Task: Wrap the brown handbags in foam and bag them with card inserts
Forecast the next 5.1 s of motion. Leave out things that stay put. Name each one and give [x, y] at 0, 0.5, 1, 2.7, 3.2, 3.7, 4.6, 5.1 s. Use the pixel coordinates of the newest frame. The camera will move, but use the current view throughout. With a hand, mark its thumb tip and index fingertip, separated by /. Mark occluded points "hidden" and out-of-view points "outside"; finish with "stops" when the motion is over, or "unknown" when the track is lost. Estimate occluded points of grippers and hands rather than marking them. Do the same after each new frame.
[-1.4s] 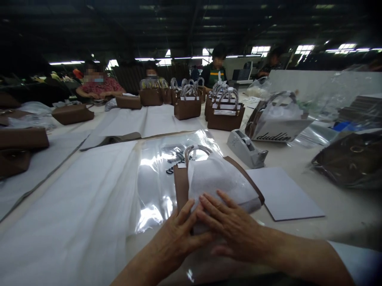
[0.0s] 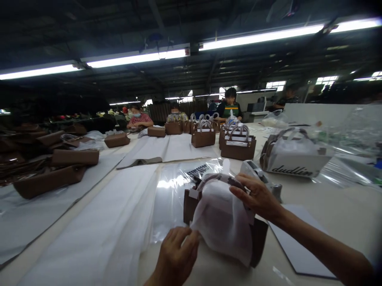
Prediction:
brown handbag wrapped in white foam: [224, 218] [225, 224] [224, 222] hidden hidden [307, 218] stops
clear plastic bag with black logo: [178, 191] [178, 191] [178, 191] [178, 191] [190, 194] [194, 190] [198, 186] [199, 186]
left hand: [194, 239]/[200, 232] [197, 211]/[200, 201] [201, 211]/[199, 200] [195, 233]/[196, 223] [200, 224]/[201, 226] [203, 216]/[204, 218] [201, 214]/[200, 211] [200, 209]/[197, 214]
right hand: [229, 188]/[237, 195] [225, 185]/[224, 194] [211, 190]/[208, 191] unknown

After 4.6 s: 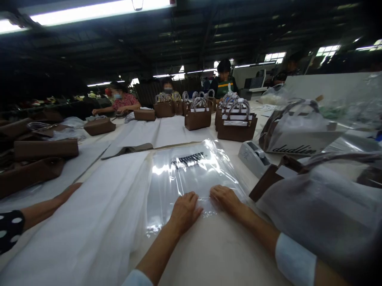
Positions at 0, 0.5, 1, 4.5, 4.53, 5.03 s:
brown handbag wrapped in white foam: [322, 211] [322, 211] [322, 211] [279, 254] [273, 253] [240, 201]
clear plastic bag with black logo: [192, 179] [193, 180] [195, 169] [208, 170] [210, 170] [203, 186]
left hand: [197, 205]/[197, 201] [196, 200]/[193, 205] [190, 190]/[192, 194] [209, 189]/[210, 183] [210, 192]/[212, 184] [195, 226]/[199, 216]
right hand: [212, 196]/[212, 198] [210, 195]/[214, 196] [194, 201]/[197, 200] [322, 192]/[313, 186] [322, 192]/[313, 186] [306, 212]/[312, 213]

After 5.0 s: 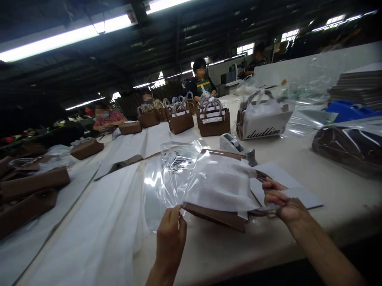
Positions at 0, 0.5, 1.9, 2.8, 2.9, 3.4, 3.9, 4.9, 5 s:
brown handbag wrapped in white foam: [218, 187] [212, 178] [200, 182] stops
clear plastic bag with black logo: [179, 181] [183, 175] [177, 185] [177, 185] [177, 185] [176, 177] [183, 180] [195, 176] [195, 176]
white card insert: [286, 185] [286, 185] [271, 184] [245, 206] [236, 210] [201, 181] [196, 173] [201, 172] [201, 172]
white card insert with brown back: hidden hidden hidden [272, 181] [272, 181] [272, 181] [270, 183] [278, 176] [278, 178]
left hand: [180, 214]/[183, 206] [176, 202]/[167, 198] [245, 242]/[247, 235] [235, 220]/[241, 223] [226, 221]/[233, 230] [183, 188]/[181, 186] [207, 204]/[194, 187] [272, 197]/[274, 197] [272, 203]/[274, 201]
right hand: [266, 182]/[269, 182] [252, 185]/[258, 189] [294, 211]/[278, 193] unknown

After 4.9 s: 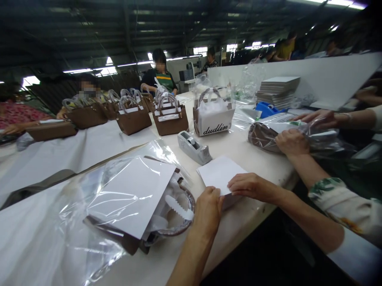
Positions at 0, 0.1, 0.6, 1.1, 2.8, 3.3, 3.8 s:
brown handbag wrapped in white foam: [140, 207] [140, 207] [140, 207] [140, 207] [120, 202] [119, 200] [115, 203]
clear plastic bag with black logo: [119, 207] [119, 207] [119, 207] [119, 207] [101, 199] [111, 196] [105, 203]
white card insert: [134, 195] [134, 195] [134, 195] [134, 195] [103, 189] [96, 179] [93, 175]
white card insert with brown back: [224, 175] [224, 176] [230, 174] [240, 205] hidden hidden hidden
left hand: [221, 195]/[224, 193] [222, 200]/[224, 197] [227, 195]/[230, 193] [171, 224]/[171, 223] [139, 219]/[129, 196] [101, 194]/[100, 199] [104, 183]/[106, 186]
right hand: [233, 195]/[229, 194] [236, 198]/[231, 197] [247, 182]/[242, 162] [260, 188]/[259, 194] unknown

